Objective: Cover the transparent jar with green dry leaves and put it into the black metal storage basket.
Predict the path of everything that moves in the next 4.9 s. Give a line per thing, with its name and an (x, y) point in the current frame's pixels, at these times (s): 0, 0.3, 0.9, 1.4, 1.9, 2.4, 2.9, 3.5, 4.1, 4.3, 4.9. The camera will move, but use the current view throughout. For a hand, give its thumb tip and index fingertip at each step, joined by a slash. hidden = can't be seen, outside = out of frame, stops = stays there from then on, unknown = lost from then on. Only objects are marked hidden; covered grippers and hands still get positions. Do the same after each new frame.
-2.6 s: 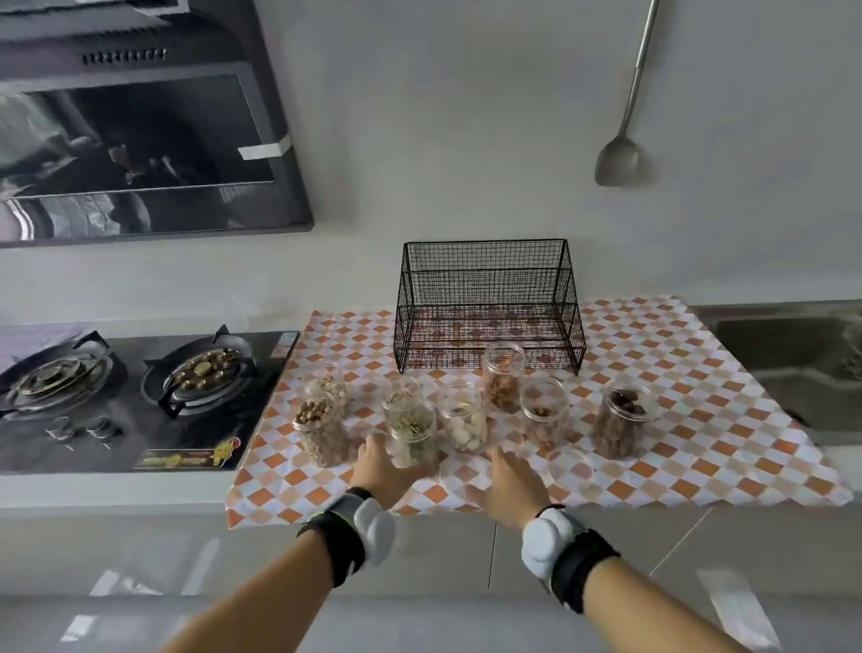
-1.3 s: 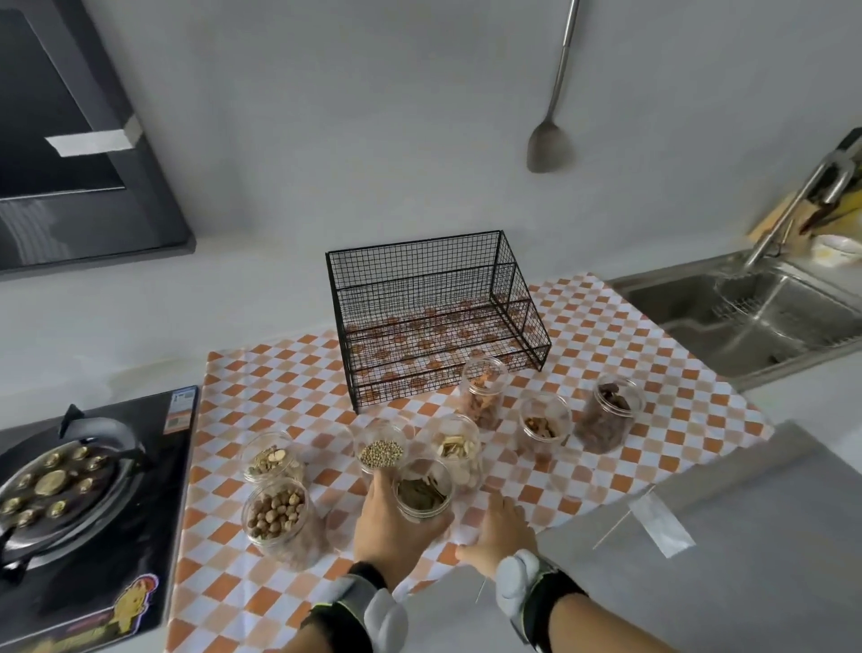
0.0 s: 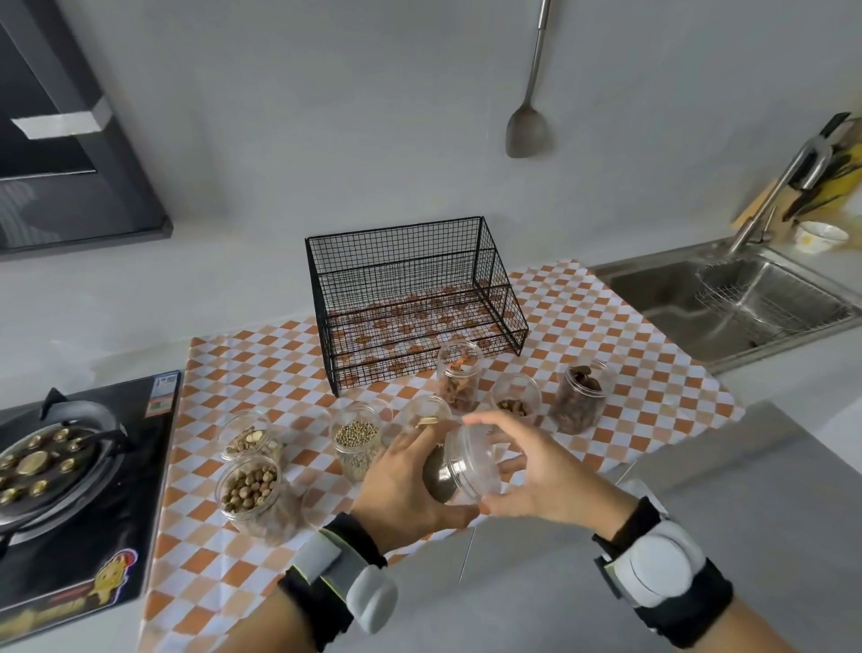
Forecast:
transparent jar of green dry leaves: (439, 477) (443, 474) (440, 471) (442, 475) (428, 513) (432, 496) (467, 469) (487, 433) (398, 347) (373, 331) (340, 330)
clear round plastic lid: (478, 460) (480, 460) (476, 457) (476, 459) (476, 471) (482, 454) (493, 440) (504, 396) (404, 295) (376, 287) (339, 297)
left hand: (486, 509)/(461, 419) (488, 507)/(465, 416) (481, 504)/(462, 415) (480, 505)/(466, 416) (478, 514)/(471, 456) (491, 503)/(472, 419) (511, 495)/(486, 413) (543, 447)/(484, 380) (426, 388)/(369, 341) (398, 384)/(350, 343) (376, 387)/(338, 360)
right hand: (478, 500)/(462, 419) (488, 498)/(457, 422) (459, 463)/(463, 412) (465, 496)/(463, 417) (504, 517)/(450, 439) (465, 448)/(458, 412) (473, 445)/(479, 420) (482, 408)/(490, 376) (378, 309)/(407, 280) (351, 302)/(380, 273) (316, 314)/(343, 285)

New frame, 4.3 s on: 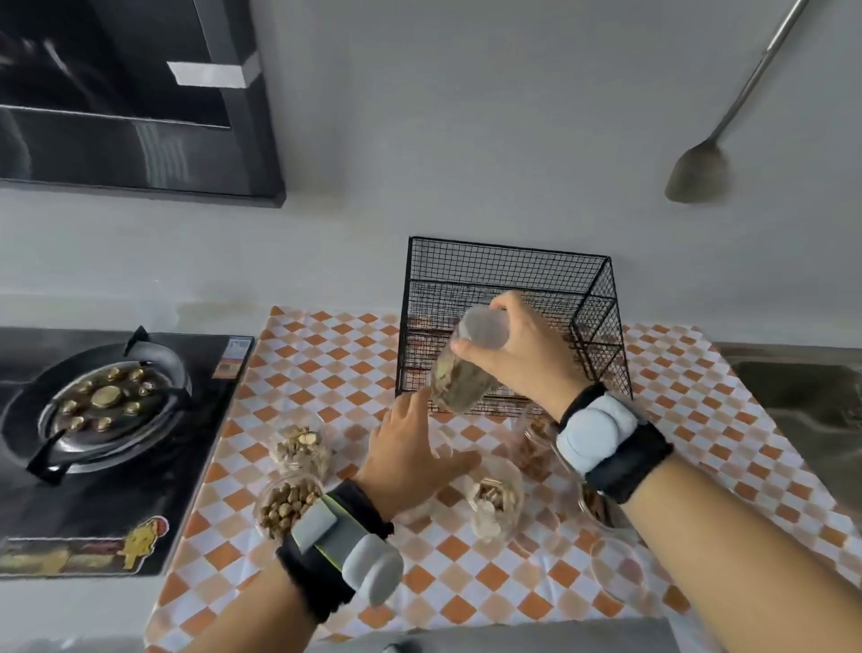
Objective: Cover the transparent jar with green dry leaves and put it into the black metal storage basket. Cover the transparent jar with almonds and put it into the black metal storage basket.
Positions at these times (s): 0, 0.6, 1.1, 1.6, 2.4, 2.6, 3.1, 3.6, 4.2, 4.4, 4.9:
transparent jar of green dry leaves: (465, 373) (423, 351) (422, 367) (417, 369) (424, 362) stops
transparent jar of almonds: (300, 448) (300, 448) (300, 448) (300, 448) (300, 448) (300, 448) (300, 448) (300, 448) (287, 434) (277, 417) (292, 382)
clear round plastic lid: (483, 327) (432, 317) (427, 338) (420, 343) (428, 344) stops
clear round plastic lid: hidden (356, 441) (356, 441) (356, 441) (356, 441) (356, 441) (356, 441) (356, 441) (340, 425) (339, 413) (360, 380)
left hand: (481, 451)/(436, 380) (450, 437)/(414, 387) (447, 439)/(415, 393) (445, 437)/(415, 390) (345, 417)/(311, 366) (322, 433)/(286, 377) (298, 437)/(277, 404) (266, 472)/(285, 415) (298, 466)/(286, 411) (289, 449)/(273, 390) (317, 414)/(296, 342)
right hand: (453, 341)/(492, 312) (405, 330)/(440, 304) (404, 355)/(434, 325) (397, 358)/(425, 327) (375, 405)/(378, 378) (363, 424)/(359, 390) (347, 463)/(361, 411) (358, 460)/(351, 421) (341, 452)/(341, 406) (333, 442)/(336, 388) (358, 420)/(350, 348)

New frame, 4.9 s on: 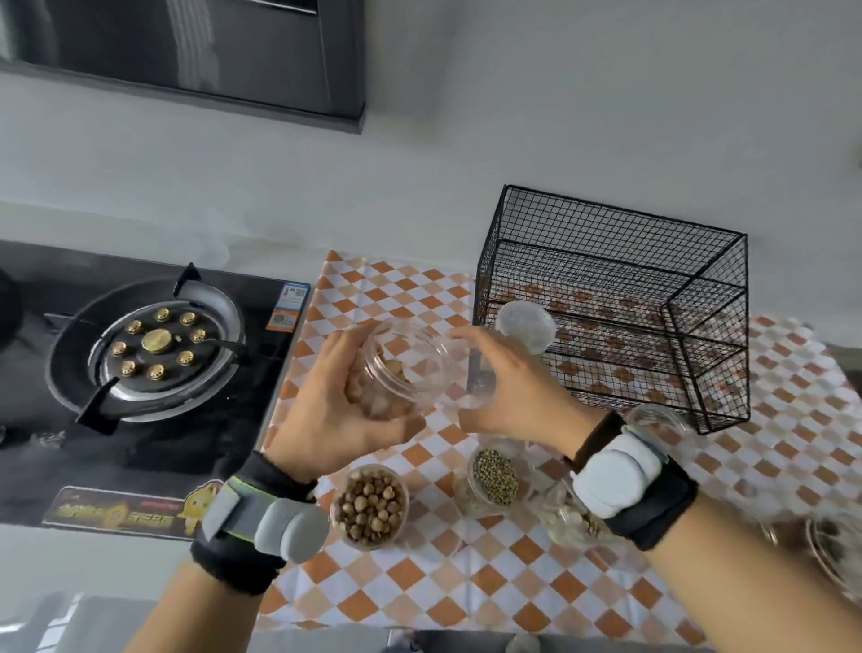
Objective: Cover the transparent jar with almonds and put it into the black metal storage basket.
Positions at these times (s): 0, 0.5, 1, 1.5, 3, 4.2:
transparent jar of almonds: (391, 376) (515, 408) (631, 432) (671, 440) (672, 448) (712, 454)
clear round plastic lid: (461, 373) (612, 397) (743, 427) (751, 437) (746, 449) (758, 424)
left hand: (425, 422)/(395, 323) (538, 467)/(516, 355) (639, 494)/(645, 372) (696, 495)/(693, 369) (712, 515)/(690, 396) (750, 500)/(711, 382)
right hand: (454, 420)/(449, 330) (587, 453)/(601, 334) (720, 482)/(737, 345) (740, 488)/(728, 382) (761, 456)/(696, 417) (771, 446)/(717, 391)

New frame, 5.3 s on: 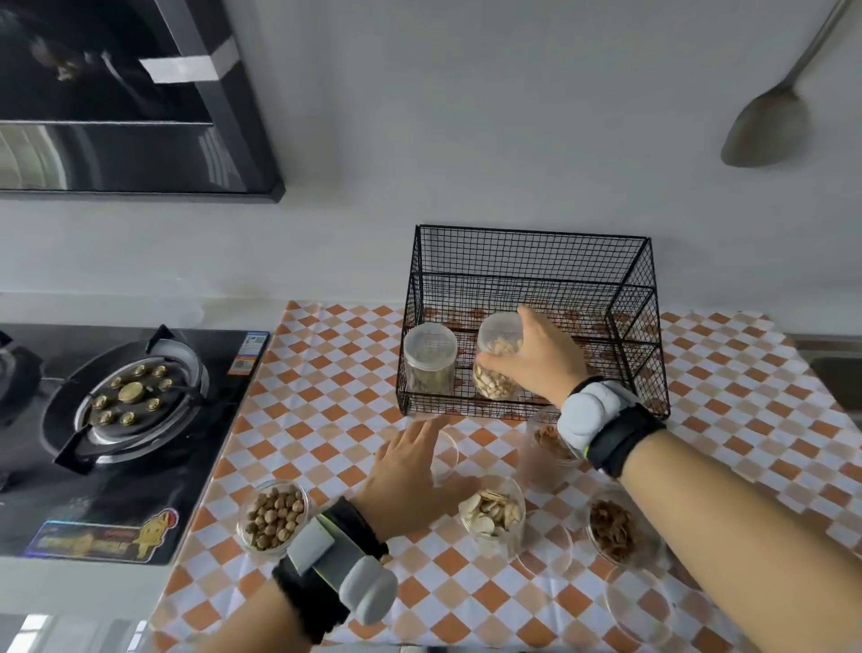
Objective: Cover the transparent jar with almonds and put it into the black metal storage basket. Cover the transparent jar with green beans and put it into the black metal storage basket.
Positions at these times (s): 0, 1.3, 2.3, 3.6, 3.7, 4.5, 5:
transparent jar of green beans: (411, 490) (411, 490) (411, 490) (391, 485) (390, 483) (397, 458) (422, 454)
clear round plastic lid: (501, 333) (502, 357) (509, 360) stops
clear round plastic lid: hidden hidden (428, 447) (433, 447) (433, 442) (470, 417) (494, 424)
left hand: (482, 473)/(453, 408) (465, 472)/(438, 420) (431, 523)/(386, 436) (423, 524)/(395, 452) (421, 523)/(396, 454) (432, 494)/(402, 430) (456, 489)/(422, 415)
right hand: (476, 352)/(520, 308) (481, 382)/(516, 336) (442, 467)/(437, 423) (428, 473)/(429, 426) (432, 480)/(435, 420) (457, 453)/(462, 366) (492, 468)/(479, 373)

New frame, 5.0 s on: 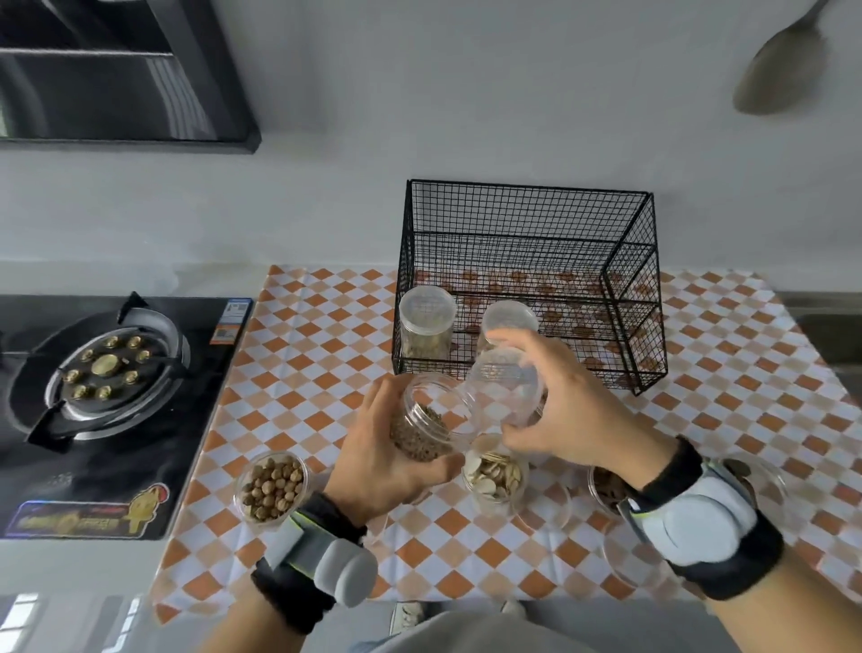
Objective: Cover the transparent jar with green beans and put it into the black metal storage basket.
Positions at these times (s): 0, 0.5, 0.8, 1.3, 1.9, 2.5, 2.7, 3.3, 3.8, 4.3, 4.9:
transparent jar of green beans: (431, 420) (459, 428) (472, 429) (480, 434) (462, 478) (461, 485) (468, 473) (497, 427) (527, 411) (541, 407) (567, 379)
clear round plastic lid: (504, 388) (512, 396) (520, 418) (520, 425) (518, 440) (524, 440) (528, 435) (540, 419) (565, 390) (569, 378) (600, 341)
left hand: (466, 454)/(426, 380) (502, 477)/(470, 378) (516, 478)/(486, 377) (525, 480)/(494, 374) (512, 482)/(504, 401) (519, 492)/(513, 412) (534, 489)/(515, 394) (545, 475)/(529, 366) (578, 456)/(549, 354) (587, 444)/(541, 347) (601, 432)/(549, 333)
right hand: (501, 432)/(488, 335) (511, 447)/(494, 352) (526, 461)/(487, 365) (524, 468)/(485, 376) (539, 484)/(481, 411) (509, 436)/(487, 391) (509, 413)/(492, 367) (531, 409)/(514, 367) (551, 399)/(547, 363) (561, 376)/(555, 366) (581, 354)/(587, 300)

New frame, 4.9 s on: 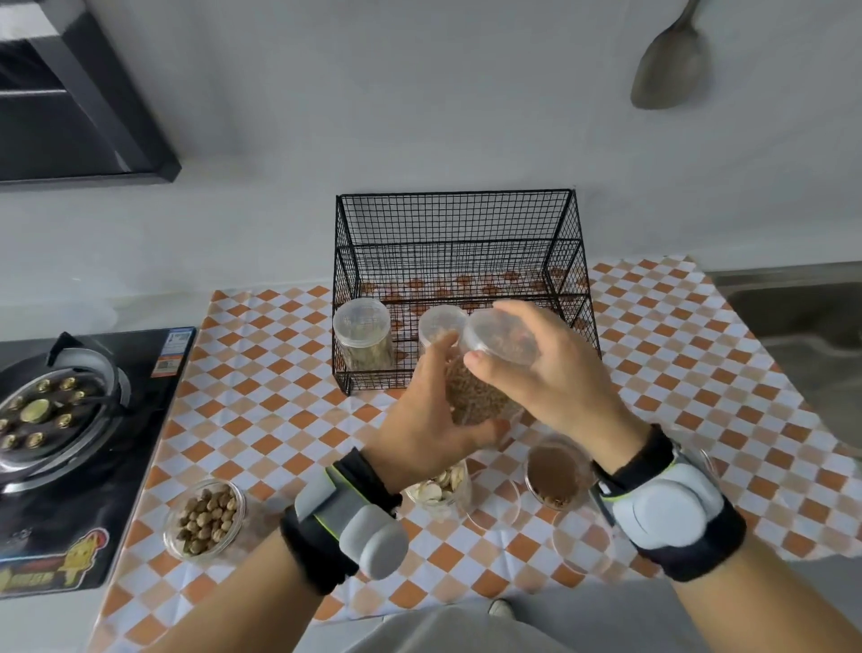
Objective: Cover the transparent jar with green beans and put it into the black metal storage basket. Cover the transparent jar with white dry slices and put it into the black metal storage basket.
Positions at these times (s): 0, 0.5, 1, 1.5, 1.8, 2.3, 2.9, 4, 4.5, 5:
transparent jar of green beans: (483, 378) (532, 317) (522, 322) (517, 334) stops
clear round plastic lid: (500, 339) (542, 279) (526, 294) (520, 318) stops
clear round plastic lid: hidden hidden (303, 520) (303, 520) (303, 520) (303, 520) (303, 520) (295, 510) (347, 474) (360, 450)
left hand: (511, 427)/(464, 335) (507, 457)/(467, 373) (500, 457)/(459, 380) (495, 461)/(455, 388) (487, 463)/(447, 392) (436, 484)/(397, 412) (379, 530)/(346, 464) (324, 610)/(322, 540) (380, 475)/(346, 438) (393, 441)/(355, 439)
right hand: (474, 355)/(491, 300) (513, 296)/(543, 255) (501, 316)/(528, 278) (500, 341)/(522, 305) (501, 344)/(520, 307) (490, 367)/(510, 294) (423, 509)/(429, 409) (419, 522)/(448, 426) (420, 522)/(445, 436) (425, 523)/(441, 454)

